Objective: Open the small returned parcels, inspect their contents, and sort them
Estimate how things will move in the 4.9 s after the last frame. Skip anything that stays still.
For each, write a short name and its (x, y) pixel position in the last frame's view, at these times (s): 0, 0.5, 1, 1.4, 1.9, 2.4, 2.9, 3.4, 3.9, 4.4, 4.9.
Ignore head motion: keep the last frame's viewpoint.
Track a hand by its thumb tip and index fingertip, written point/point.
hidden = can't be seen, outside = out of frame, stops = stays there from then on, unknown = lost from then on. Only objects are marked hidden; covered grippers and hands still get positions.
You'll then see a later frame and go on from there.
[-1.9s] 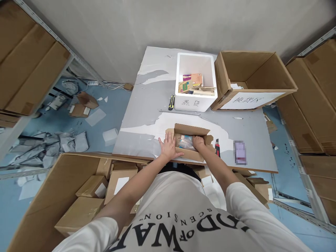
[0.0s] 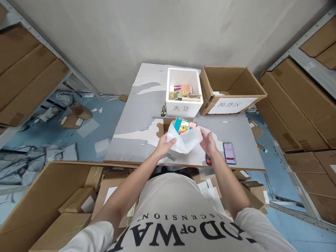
small blue and yellow book: (184, 129) (189, 133) (196, 126) (189, 128) (184, 130) (183, 132) (182, 126) (181, 137) (180, 139) (182, 135) (184, 134)
white foam wrapping sleeve: (185, 139) (155, 128) (149, 141) (149, 136) stops
left hand: (177, 139)/(176, 134) (149, 130)/(147, 128) (150, 145)/(139, 144) (170, 139)/(165, 131) (177, 142)/(177, 141) (175, 145)/(174, 143) (166, 126)/(170, 129) (172, 127)/(170, 127) (172, 129)/(171, 128) (174, 143)/(175, 141) (173, 144)/(170, 141)
right hand: (208, 131)/(193, 128) (200, 129)/(200, 128) (201, 136)/(204, 134) (191, 138)/(194, 137) (187, 143)/(189, 139) (189, 124)/(189, 122) (195, 129)/(190, 127) (190, 153)/(183, 150) (193, 139)/(200, 123) (192, 126)/(190, 126) (196, 126)/(193, 119)

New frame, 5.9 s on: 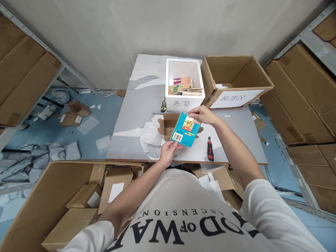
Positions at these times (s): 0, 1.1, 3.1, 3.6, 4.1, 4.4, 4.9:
small brown cardboard box: (178, 126) (178, 126) (178, 126) (179, 125) (180, 124) (180, 124) (183, 135)
small blue and yellow book: (186, 130) (184, 131) (191, 88) (190, 88) (194, 88) stops
left hand: (179, 142)/(178, 144) (175, 142)/(169, 139) (153, 141)/(148, 133) unknown
right hand: (188, 116)/(186, 117) (191, 119)/(188, 118) (199, 85)/(202, 84) (197, 83)/(198, 84) (195, 139)/(195, 135) (193, 139)/(191, 136) (196, 142)/(193, 142)

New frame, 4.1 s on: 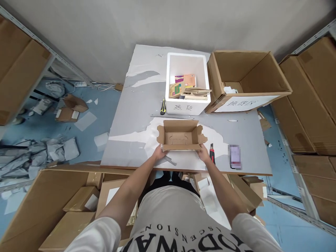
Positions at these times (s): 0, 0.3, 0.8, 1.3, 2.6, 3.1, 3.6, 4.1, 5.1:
small brown cardboard box: (181, 135) (181, 134) (184, 148) (183, 145) (183, 155) (183, 155) (182, 157) (182, 156) (180, 158)
white foam wrapping sleeve: (152, 140) (152, 140) (152, 140) (152, 140) (163, 164) (169, 159) (169, 163) (171, 164) (167, 161)
red and black utility knife: (212, 154) (212, 154) (212, 154) (212, 154) (212, 154) (212, 154) (212, 155) (217, 151) (178, 157)
left hand: (170, 152)/(166, 146) (170, 149)/(167, 146) (168, 157)/(168, 154) (169, 159)/(167, 152) (169, 158)/(165, 152) (175, 153)/(169, 147) (173, 158)/(163, 154) stops
right hand: (197, 149)/(197, 144) (194, 148)/(192, 144) (199, 153)/(195, 151) (200, 152)/(195, 148) (202, 153)/(200, 160) (199, 152)/(198, 160) (207, 157)/(206, 156) (214, 156)/(217, 148) (183, 158)/(173, 154)

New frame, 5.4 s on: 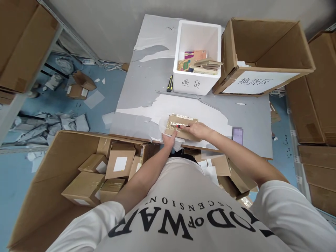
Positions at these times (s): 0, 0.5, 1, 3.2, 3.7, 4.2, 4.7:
small brown cardboard box: (183, 128) (184, 129) hidden (242, 202) (231, 162) hidden hidden
white foam wrapping sleeve: (170, 136) (174, 142) hidden (231, 189) (225, 156) hidden hidden
red and black utility knife: (184, 127) (214, 135) (232, 134) (214, 132) stops
right hand: (191, 130)/(182, 127) (227, 139)/(209, 134) (235, 142)/(232, 131) unknown

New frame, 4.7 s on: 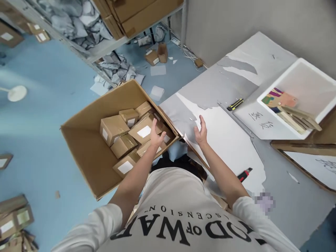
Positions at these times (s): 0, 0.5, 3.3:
flat cardboard parcel with white labels: (144, 131) (144, 131) (152, 136)
left hand: (165, 133)/(156, 120) (110, 140)/(107, 135) (111, 136)/(131, 126)
right hand: (195, 128)/(200, 116) (151, 122)/(155, 112) (183, 149)/(176, 135)

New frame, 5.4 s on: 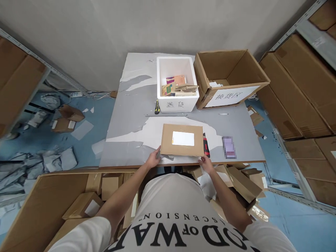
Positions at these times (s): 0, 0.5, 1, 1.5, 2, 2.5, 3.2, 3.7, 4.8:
left hand: (163, 155)/(163, 147) (162, 151)/(162, 147) (161, 140)/(160, 142) (163, 144)/(159, 139) (162, 154)/(162, 148) (159, 145)/(159, 142) (163, 141)/(161, 138) unknown

